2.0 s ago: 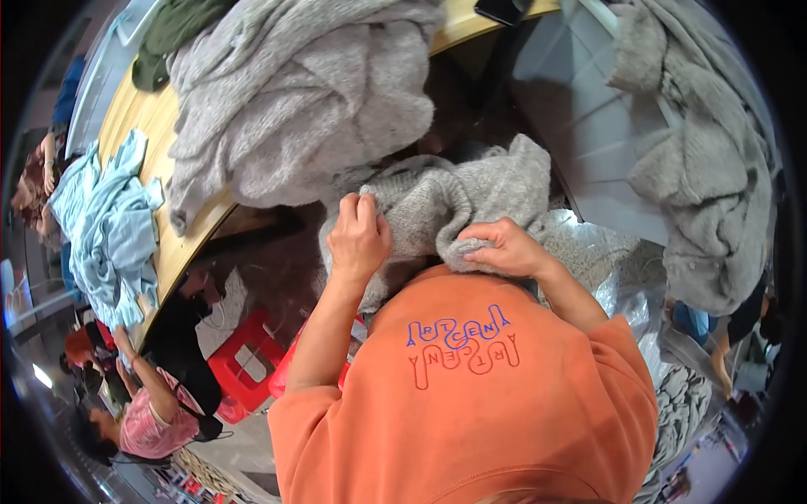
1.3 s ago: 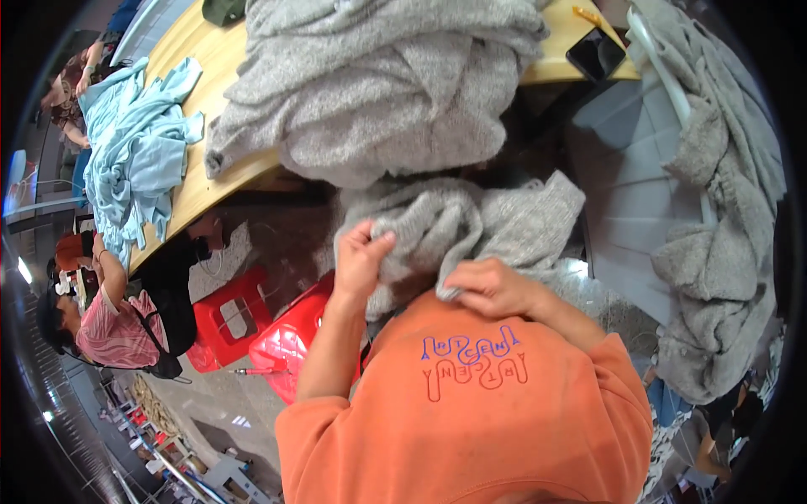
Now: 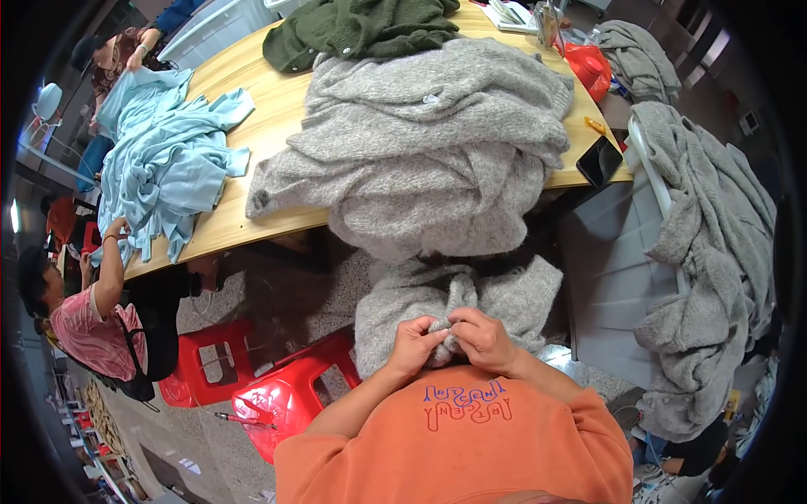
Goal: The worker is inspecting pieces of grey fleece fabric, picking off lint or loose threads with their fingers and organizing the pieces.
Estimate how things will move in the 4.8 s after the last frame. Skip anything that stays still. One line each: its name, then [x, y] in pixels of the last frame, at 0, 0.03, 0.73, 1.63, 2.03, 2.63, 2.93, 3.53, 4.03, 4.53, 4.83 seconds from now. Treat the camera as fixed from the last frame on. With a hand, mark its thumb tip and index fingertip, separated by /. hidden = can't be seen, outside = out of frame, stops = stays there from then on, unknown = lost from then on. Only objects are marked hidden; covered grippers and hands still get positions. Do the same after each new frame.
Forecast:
grey knit cardigan: [451, 302] [453, 299] [455, 298] [456, 311] [466, 307] [452, 316] [443, 378] [476, 316] [480, 310] [470, 304] [473, 302]
left hand: [446, 332]/[446, 332] [446, 332]/[447, 332] [434, 315]/[437, 310] [388, 434]/[333, 312] [428, 404]/[369, 334] [354, 308]/[350, 300] [241, 352]/[239, 347] [441, 318]/[435, 295] [477, 284]/[477, 289] [471, 315]/[469, 315] [474, 317]/[474, 317]
right hand: [459, 335]/[455, 332] [459, 335]/[455, 331] [450, 319]/[458, 321] [471, 331]/[475, 328] [473, 316]/[473, 313] [523, 320]/[517, 318] [653, 391]/[638, 395] [555, 280]/[557, 277] [544, 282]/[545, 267] [481, 321]/[483, 315] [476, 323]/[471, 303]

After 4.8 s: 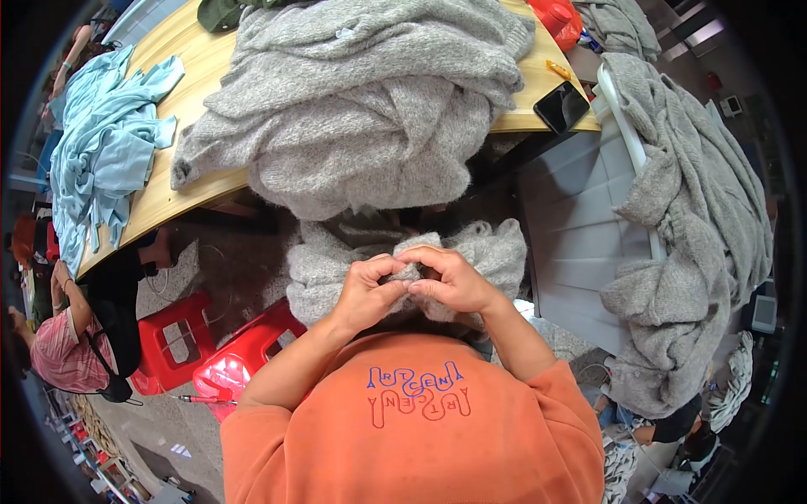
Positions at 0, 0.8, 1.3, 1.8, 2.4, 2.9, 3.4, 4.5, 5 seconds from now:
grey knit cardigan: [407, 262] [410, 270] [411, 267] [408, 259] [400, 256] [401, 259] [399, 258] [363, 272] [386, 265]
left hand: [409, 280]/[410, 279] [353, 261]/[363, 262] [347, 258]/[352, 257] [408, 278]/[410, 282] [398, 280]/[399, 272] [391, 281]/[393, 277] [393, 287]/[399, 282] [404, 284]/[392, 285] [370, 265]/[371, 267]
right hand: [411, 287]/[403, 264] [445, 283]/[446, 279] [496, 268]/[481, 248] [423, 304]/[421, 295] [417, 280]/[409, 274] [420, 282]/[408, 275] [423, 285]/[410, 274] [414, 290]/[421, 291] [425, 293]/[426, 271]

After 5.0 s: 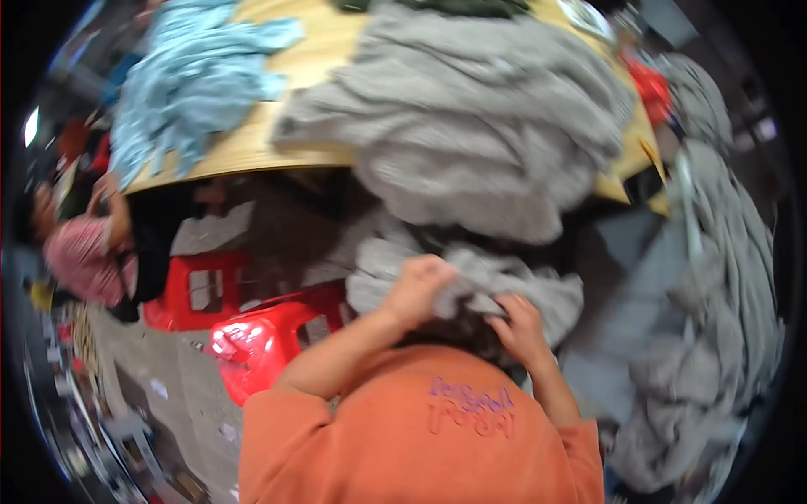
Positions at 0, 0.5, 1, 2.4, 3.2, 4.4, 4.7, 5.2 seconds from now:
grey knit cardigan: [464, 283] [488, 290] [489, 290] [489, 285] [486, 289] stops
left hand: [453, 280]/[451, 282] [457, 278]/[461, 278] [475, 308]/[471, 311] [457, 299]/[461, 298] [431, 290]/[434, 285] [442, 312]/[442, 308] [446, 308]/[446, 304] [449, 311]/[450, 309]
right hand: [489, 319]/[497, 299] [545, 308]/[544, 288] [478, 333]/[480, 328] [478, 316]/[474, 305] [510, 305]/[507, 297] [500, 327]/[502, 304] [454, 316]/[457, 317] [459, 325]/[463, 322]

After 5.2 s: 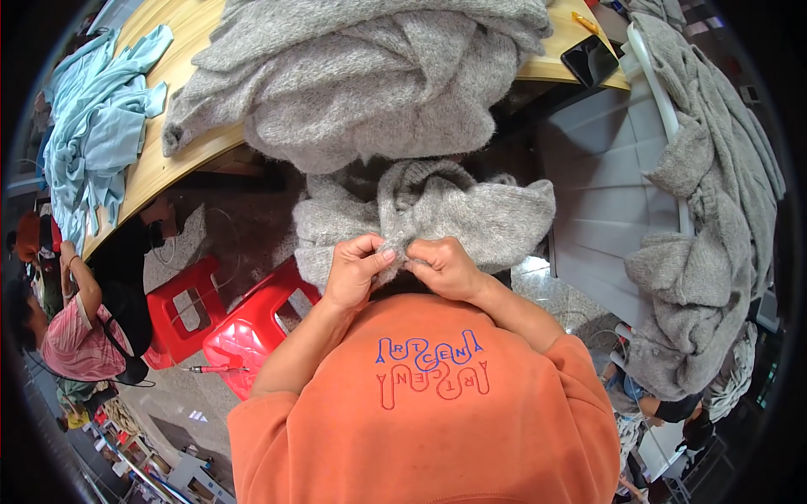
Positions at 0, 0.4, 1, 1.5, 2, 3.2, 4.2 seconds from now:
grey knit cardigan: [422, 217] [426, 220] [430, 221] [427, 217] [458, 235] [425, 210] [425, 218]
left hand: [394, 255]/[394, 253] [358, 252]/[362, 254] [366, 249]/[366, 248] [406, 253]/[407, 256] [349, 271]/[362, 275] [414, 256]/[418, 251] [378, 268]/[378, 263]
right hand: [410, 267]/[415, 263] [475, 243]/[462, 228] [497, 236]/[486, 225] [433, 269]/[422, 261] [603, 285]/[607, 274] [430, 269]/[433, 262] [404, 269]/[388, 258]

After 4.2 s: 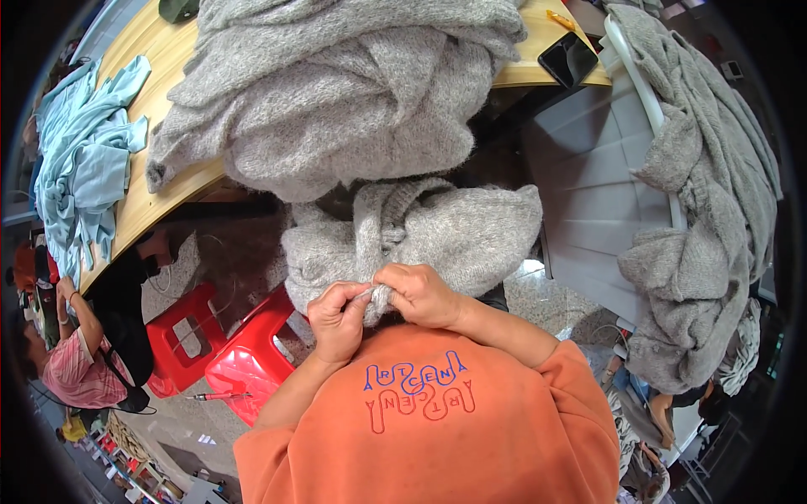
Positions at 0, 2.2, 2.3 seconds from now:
left hand: [367, 293]/[367, 288] [355, 285]/[346, 286] [354, 285]/[345, 286]
right hand: [393, 291]/[376, 283] [377, 294]/[382, 288] [376, 294]/[378, 286]

